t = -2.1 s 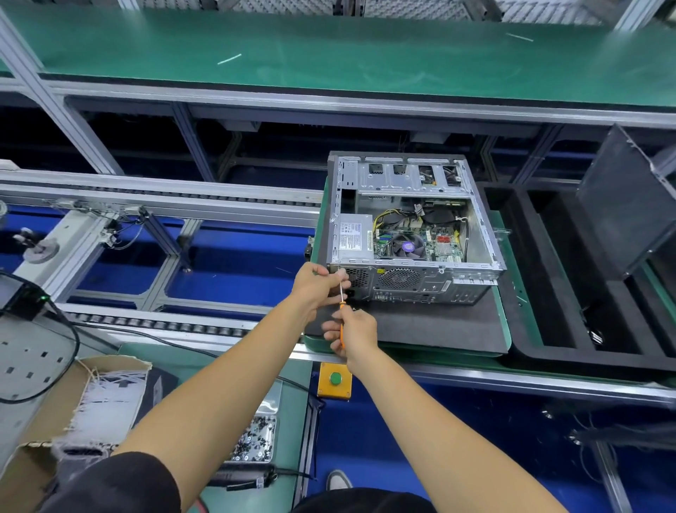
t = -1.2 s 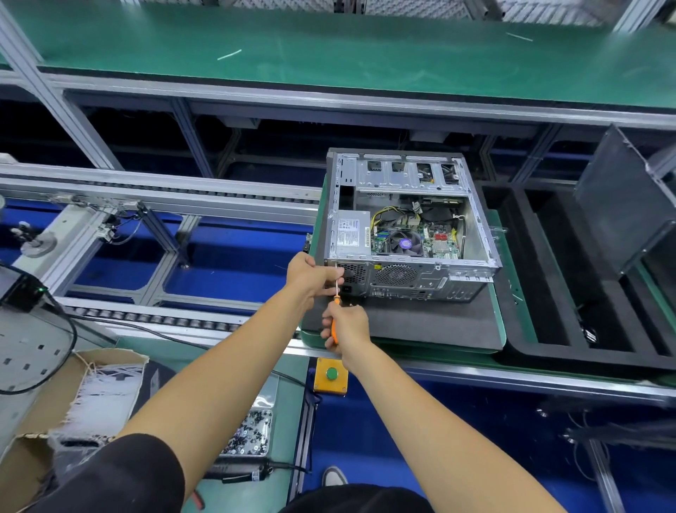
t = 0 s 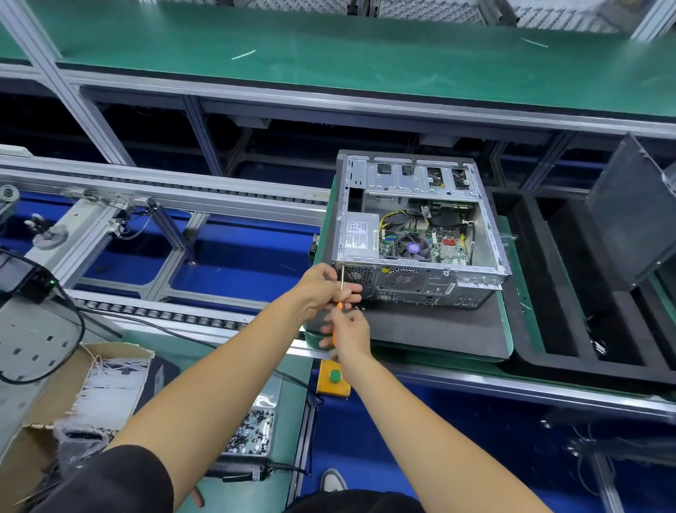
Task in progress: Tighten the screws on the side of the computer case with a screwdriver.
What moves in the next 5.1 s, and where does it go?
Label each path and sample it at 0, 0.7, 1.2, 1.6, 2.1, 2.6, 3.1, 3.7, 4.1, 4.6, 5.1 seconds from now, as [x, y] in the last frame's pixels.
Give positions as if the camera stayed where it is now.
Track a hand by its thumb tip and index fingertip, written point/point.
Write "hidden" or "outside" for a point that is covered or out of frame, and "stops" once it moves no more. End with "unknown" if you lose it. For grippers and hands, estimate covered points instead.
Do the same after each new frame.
orange and black screwdriver: [340, 306] [343, 307] [340, 305] [343, 304] [348, 304] [363, 305] [380, 315] [369, 331] [362, 335] [363, 341] [353, 333]
left hand: [342, 296]/[334, 278] [335, 299]/[333, 275] [344, 297]/[335, 278] [341, 298]/[331, 282] [334, 280]/[336, 292] [363, 311]/[366, 305] [359, 308]/[357, 302] [340, 307]/[343, 305] [337, 309]/[341, 308] [343, 306]/[345, 309] [343, 299]/[345, 307]
right hand: [333, 314]/[334, 321] [337, 320]/[341, 327] [331, 318]/[332, 321] [339, 317]/[337, 321] [346, 320]/[345, 324] [365, 323]/[364, 324] [382, 334]/[382, 333] [375, 347]/[376, 348] [368, 352]/[369, 356] [367, 353]/[369, 360] [359, 344]/[354, 351]

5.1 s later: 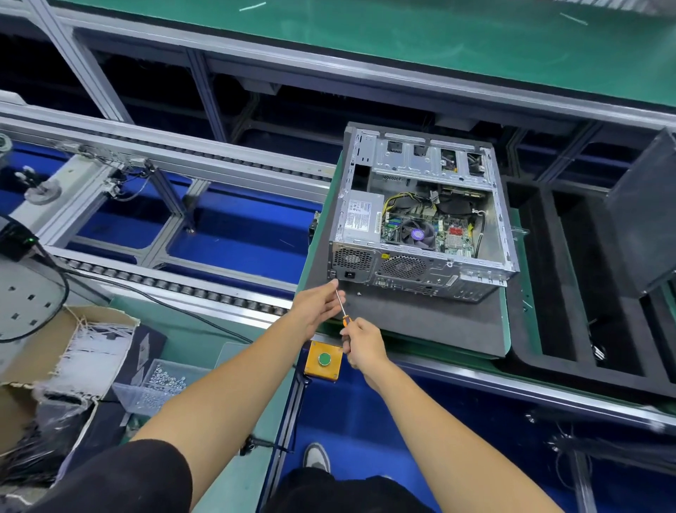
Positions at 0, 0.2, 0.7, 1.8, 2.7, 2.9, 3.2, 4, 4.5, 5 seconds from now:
orange and black screwdriver: [345, 318] [340, 313] [339, 312] [331, 312] stops
small silver screw: [336, 289] [335, 285] [336, 283] [334, 273] stops
left hand: [338, 282]/[340, 290] [337, 278]/[338, 286] [338, 277]/[340, 283] [333, 285]/[337, 286] [341, 285]/[332, 283] [339, 286]/[327, 280] [340, 288]/[320, 277] [334, 285]/[319, 279] [316, 306]/[334, 332] [324, 301]/[332, 326]
right hand: [351, 330]/[345, 337] [346, 322]/[338, 330] [342, 321]/[334, 327] [328, 317]/[317, 321] [328, 317]/[333, 322] [334, 318]/[324, 323] [323, 316]/[331, 319] [323, 317]/[317, 322] [329, 306]/[331, 328] [365, 228]/[373, 203]

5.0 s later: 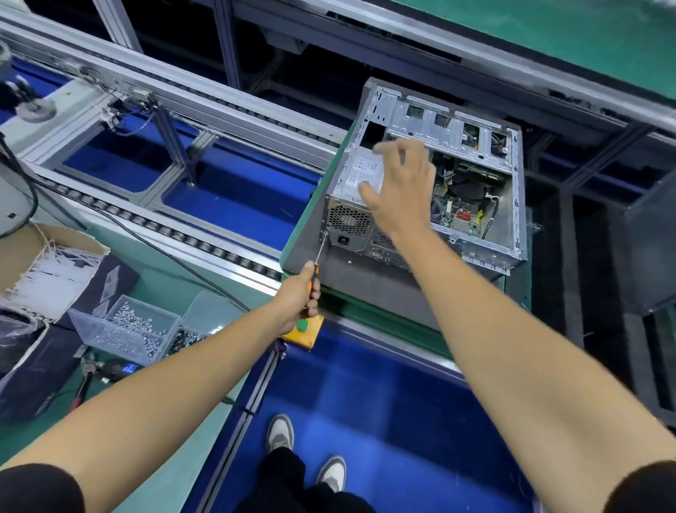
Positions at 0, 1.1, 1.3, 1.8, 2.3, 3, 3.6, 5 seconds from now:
left hand: [311, 262]/[315, 288] [312, 258]/[318, 283] [314, 262]/[313, 283] [314, 261]/[315, 278] [312, 267]/[310, 274] [314, 264]/[309, 279] [303, 261]/[312, 268] [311, 265]/[310, 268]
right hand: [367, 183]/[381, 157] [352, 205]/[375, 162] [352, 205]/[375, 162] [354, 207]/[376, 163] [353, 208]/[375, 163] [354, 209]/[374, 165] [354, 208]/[373, 170] [353, 209]/[371, 172]

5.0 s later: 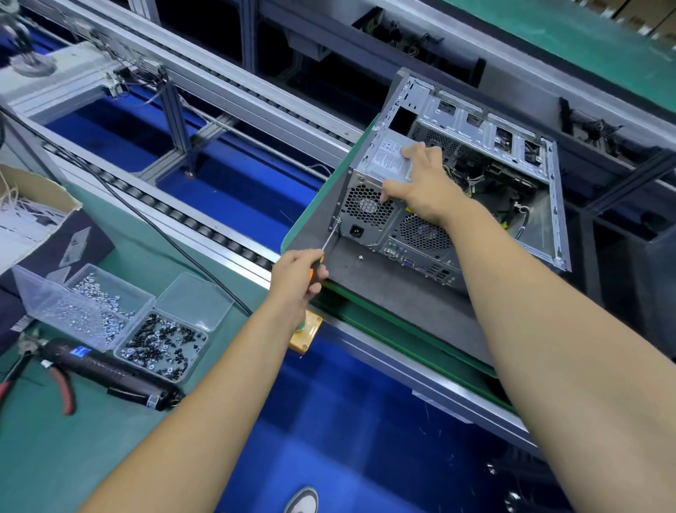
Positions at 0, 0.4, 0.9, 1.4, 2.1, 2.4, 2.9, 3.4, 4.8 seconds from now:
orange and black screwdriver: [319, 260] [320, 253] [325, 259] [318, 256] [317, 255] [333, 266] [364, 253] [362, 257] [352, 258]
small silver screw: [360, 257] [360, 257] [360, 257] [360, 257] [360, 257] [360, 257] hidden hidden [326, 220]
left hand: [319, 253]/[317, 256] [322, 246]/[310, 260] [324, 250]/[317, 266] [318, 254]/[315, 252] [322, 253]/[315, 261] [332, 266]/[337, 262] [358, 255]/[363, 252] [358, 255]/[357, 260] [326, 209]/[331, 216]
right hand: [377, 192]/[400, 156] [378, 196]/[398, 156] [377, 197]/[398, 158] [379, 200]/[398, 158] [383, 198]/[400, 153] [400, 184]/[417, 162] [362, 282]/[371, 281] [367, 285]/[364, 283] [363, 283]/[369, 290]

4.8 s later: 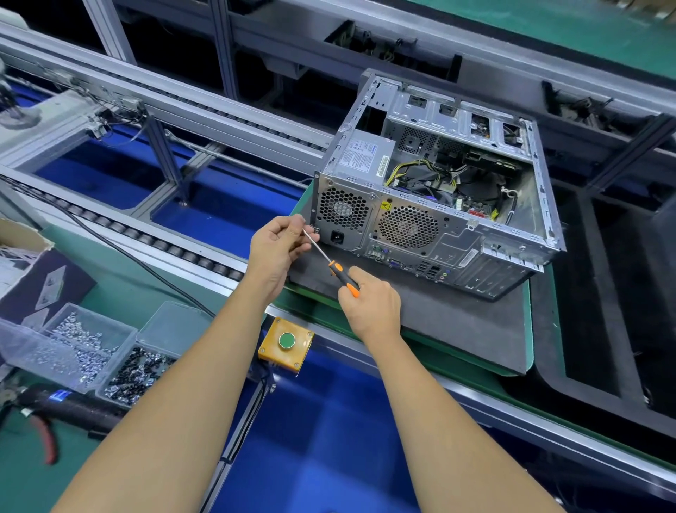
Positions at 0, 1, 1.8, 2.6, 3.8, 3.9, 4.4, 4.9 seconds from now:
orange and black screwdriver: [334, 265] [332, 285] [322, 334] [331, 348] [326, 340] [326, 340] [331, 334] [333, 332]
open computer case: [435, 188] [435, 188] [431, 203] [436, 208] stops
small silver screw: [302, 230] hidden hidden hidden hidden hidden hidden [349, 278]
left hand: [299, 219]/[307, 225] [330, 232]/[328, 249] [338, 277]/[332, 294] [345, 288]/[343, 304] [343, 284]/[338, 290] [344, 281]/[339, 287] [348, 279]/[344, 284] [350, 279]/[347, 283]
right hand: [349, 291]/[356, 297] [327, 309]/[343, 294] [382, 220]/[404, 226] [328, 356]/[338, 361] [332, 343]/[330, 358] [333, 342]/[331, 358] [336, 337]/[333, 351] [335, 336]/[334, 348]

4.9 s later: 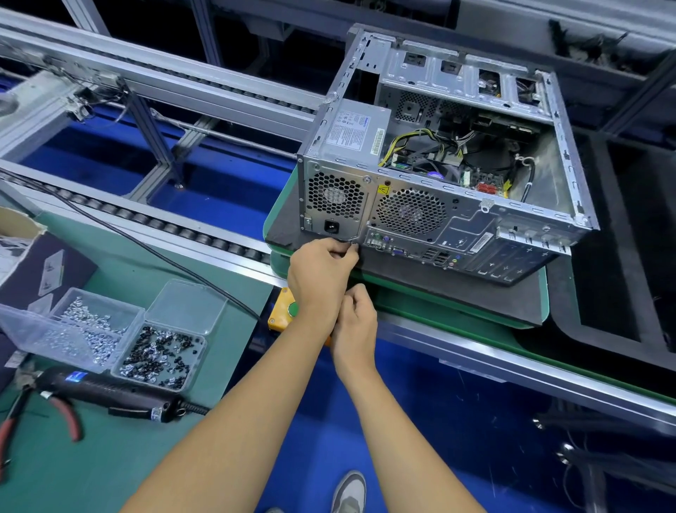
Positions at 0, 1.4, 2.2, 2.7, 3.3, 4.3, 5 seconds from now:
left hand: [355, 241]/[352, 247] [353, 269]/[330, 259] [357, 143]/[354, 143] [409, 157]/[390, 173] [409, 154]/[387, 174] [405, 153]/[378, 173] [405, 155]/[377, 173]
right hand: [344, 300]/[343, 312] [325, 294]/[327, 307] [338, 303]/[336, 309] [328, 297]/[324, 300] [331, 308]/[334, 309] [329, 299]/[325, 308] [338, 299]/[349, 304]

